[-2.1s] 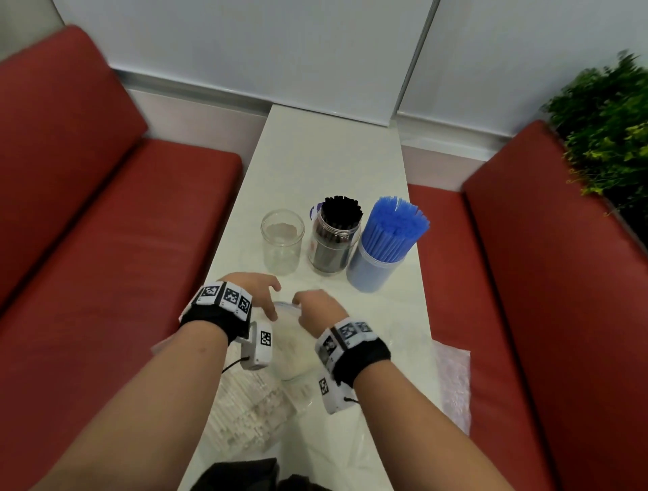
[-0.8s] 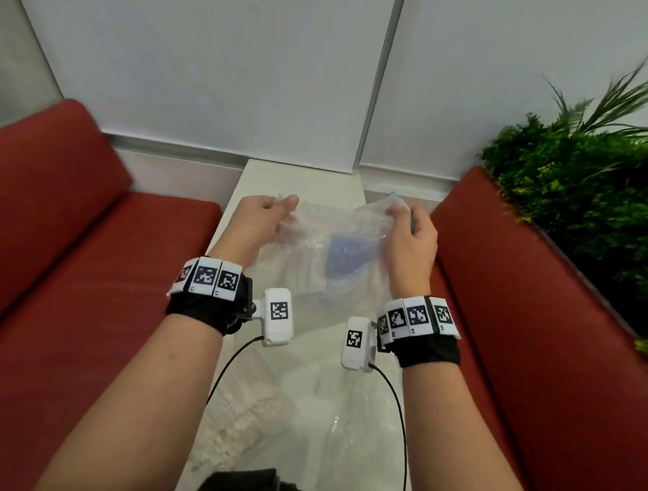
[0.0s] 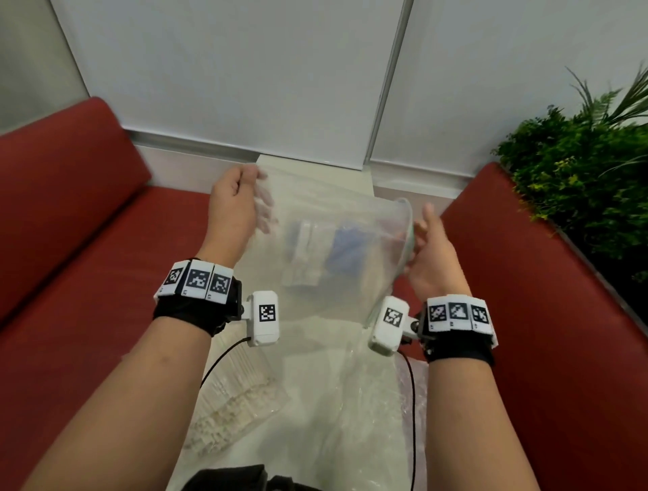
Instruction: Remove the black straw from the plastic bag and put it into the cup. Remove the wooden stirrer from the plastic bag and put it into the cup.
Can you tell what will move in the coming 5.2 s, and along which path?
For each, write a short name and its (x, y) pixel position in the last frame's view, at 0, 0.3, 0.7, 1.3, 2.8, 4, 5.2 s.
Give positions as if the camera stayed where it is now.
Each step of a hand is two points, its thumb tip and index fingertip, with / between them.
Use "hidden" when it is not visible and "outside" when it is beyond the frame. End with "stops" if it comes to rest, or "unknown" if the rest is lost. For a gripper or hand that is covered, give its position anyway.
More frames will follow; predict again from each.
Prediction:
empty clear zip bag: (329, 248) (322, 245) (311, 218) (328, 266) (338, 266) (337, 255) (386, 407)
left hand: (251, 167)/(264, 177) (243, 155)/(266, 180) (250, 168)/(258, 182) (291, 206)/(289, 204) (277, 231)/(287, 224) (318, 242)/(324, 246) (369, 391)/(380, 387)
right hand: (420, 209)/(399, 219) (397, 241)/(393, 231) (433, 239)/(419, 239) (372, 236)/(380, 247) (393, 276)/(402, 275) (347, 254)/(343, 259) (363, 412)/(383, 390)

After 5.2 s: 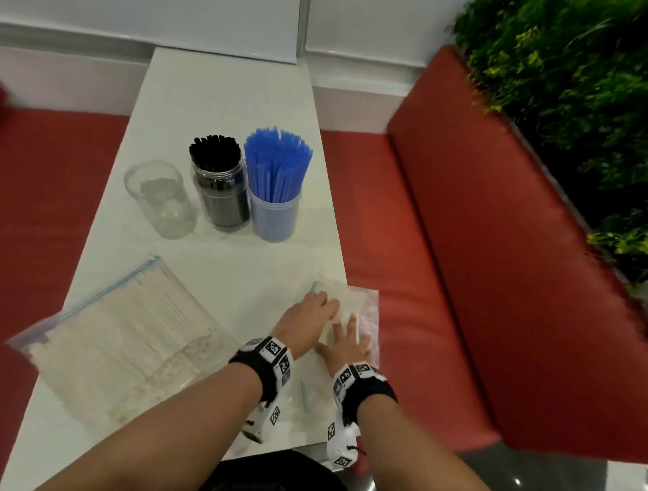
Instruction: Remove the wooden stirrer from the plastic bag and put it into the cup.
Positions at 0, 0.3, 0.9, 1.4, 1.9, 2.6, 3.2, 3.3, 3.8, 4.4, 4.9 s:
empty clear zip bag: (339, 334) (317, 314) (299, 300) (292, 294) stops
zip bag of wooden stirrers: (130, 344) (130, 344) (130, 344) (130, 344) (106, 342) (102, 321) (72, 268) (71, 264) (101, 270) (91, 276) (97, 275)
left hand: (320, 324)/(331, 319) (291, 326)/(299, 301) (277, 315)/(285, 301) (180, 302)/(197, 302) (54, 326)/(52, 306) (115, 264)/(118, 266) (126, 205)/(129, 217) (141, 211)/(144, 217) (160, 220)/(163, 223) (157, 217)/(158, 232) (147, 228)/(151, 242)
right hand: (318, 342)/(337, 316) (291, 336)/(303, 302) (304, 341)/(298, 312) (219, 293)/(209, 291) (172, 319)/(190, 295) (189, 290)/(175, 287) (149, 207)/(156, 219) (141, 193)/(149, 219) (179, 208)/(172, 217) (178, 215)/(167, 223) (185, 232)/(179, 237)

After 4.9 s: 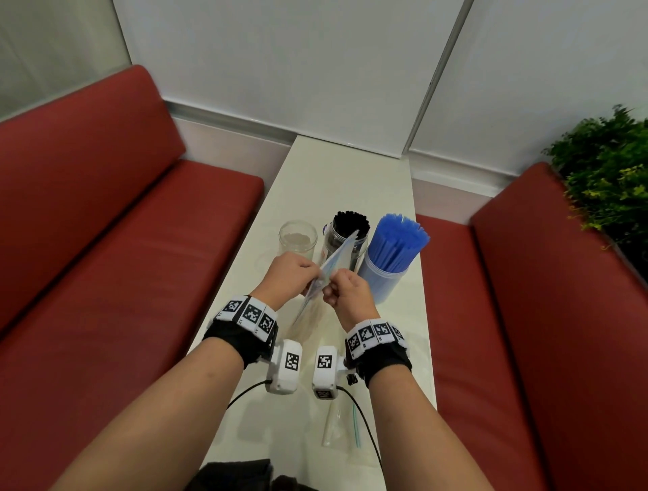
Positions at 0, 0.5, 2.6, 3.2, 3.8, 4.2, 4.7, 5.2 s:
zip bag of wooden stirrers: (318, 302) (315, 298) (297, 317) (289, 309) (285, 309) (286, 311) (289, 319) (286, 327)
left hand: (313, 273)/(312, 283) (286, 274)/(281, 263) (265, 293)/(274, 294) (281, 294)/(280, 314) (265, 284)/(282, 301) (269, 294)/(299, 311) (267, 309)/(281, 315) (247, 333)/(253, 326)
right hand: (333, 281)/(335, 285) (362, 298)/(357, 291) (302, 341)/(313, 282) (288, 322)/(317, 285) (314, 327)/(315, 327) (306, 343)/(287, 329) (307, 344)/(310, 329) (311, 339)/(300, 313)

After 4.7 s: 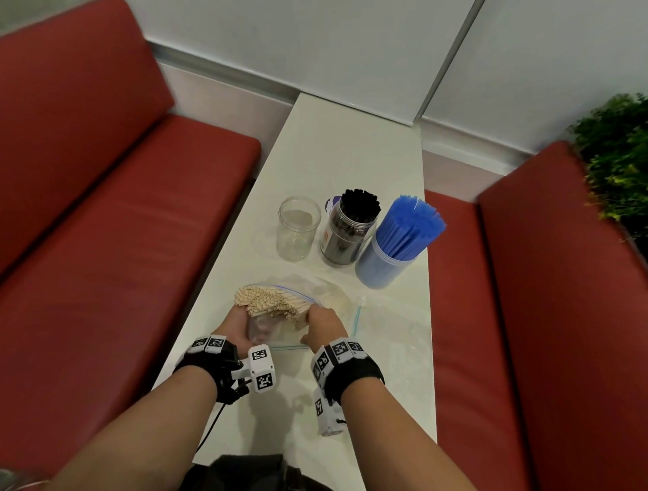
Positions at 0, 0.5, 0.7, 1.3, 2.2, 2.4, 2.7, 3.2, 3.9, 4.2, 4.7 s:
zip bag of wooden stirrers: (289, 310) (285, 317) (284, 322) (287, 320) (292, 323) stops
bunch of wooden stirrers: hidden hidden hidden hidden hidden (279, 326) (300, 285) (309, 232) (295, 257) (313, 183) (296, 227)
left hand: (265, 296)/(280, 303) (242, 318)/(248, 311) (257, 307)/(266, 306) (242, 285)/(242, 311) (227, 270)/(247, 281) (232, 273)/(250, 286) (245, 274)/(258, 284) (283, 251)/(308, 264) (296, 279)/(286, 287) (272, 272)/(273, 285) (282, 337)/(277, 314)
right hand: (307, 334)/(310, 318) (312, 329)/(301, 301) (302, 324)/(296, 318) (293, 335)/(278, 312) (284, 336)/(278, 328) (283, 330)/(277, 326) (293, 283)/(289, 292) (311, 200)/(308, 200) (275, 245)/(282, 261) (301, 174)/(299, 190) (294, 209)/(303, 215)

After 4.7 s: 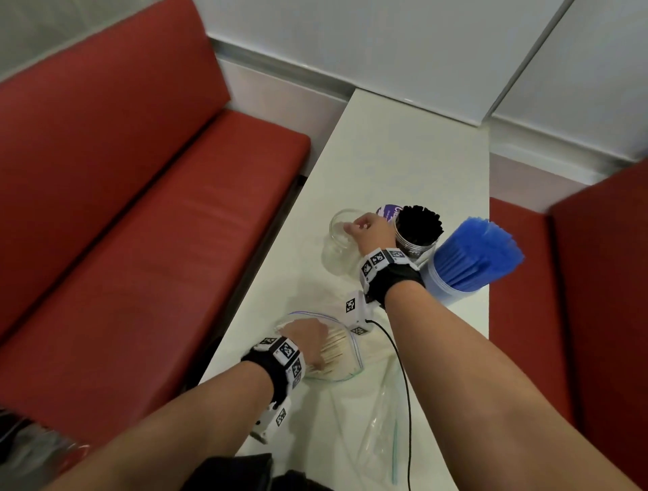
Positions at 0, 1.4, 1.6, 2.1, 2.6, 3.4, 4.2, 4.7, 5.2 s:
bunch of wooden stirrers: hidden (418, 223) (393, 246) (369, 262) (383, 195) (352, 241) hidden hidden hidden
bunch of wooden stirrers: hidden hidden hidden hidden hidden hidden (348, 301) (420, 218) (406, 268)
left hand: (322, 363)/(318, 335) (348, 258)/(374, 284) (366, 267)/(387, 277) (356, 281)/(358, 292) (335, 316)/(333, 322) (324, 320)/(324, 319) (392, 253)/(372, 254) (376, 266)/(398, 287) (385, 271)/(395, 290)
right hand: (345, 225)/(353, 231) (395, 183)/(391, 227) (369, 205)/(380, 236) (354, 256)/(360, 263) (380, 184)/(378, 190) (378, 235)/(377, 220) (324, 292)/(332, 314) (366, 207)/(392, 238) (368, 231)/(396, 254)

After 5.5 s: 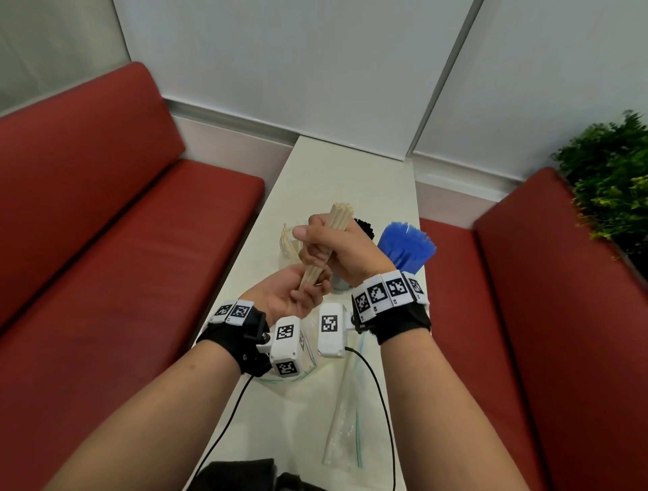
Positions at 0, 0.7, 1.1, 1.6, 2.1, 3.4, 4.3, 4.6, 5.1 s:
bunch of wooden stirrers: (326, 246) (305, 278) (318, 207) (294, 249) hidden hidden hidden hidden hidden
bunch of wooden stirrers: hidden hidden hidden hidden hidden (342, 208) (322, 240) (317, 243) (296, 283)
left hand: (325, 270)/(328, 276) (300, 300)/(301, 305) (285, 312)/(283, 316) (288, 341)/(286, 328) (276, 335)/(278, 338) (316, 271)/(334, 284) (325, 265)/(317, 273) (321, 264)/(316, 272) (291, 308)/(290, 311)
right hand: (296, 234)/(330, 245) (293, 271)/(297, 275) (312, 198)/(313, 206) (301, 221)/(303, 215) (307, 231)/(306, 214) (304, 207)/(324, 225) (293, 215)/(320, 229) (288, 204)/(311, 224) (289, 276)/(293, 278)

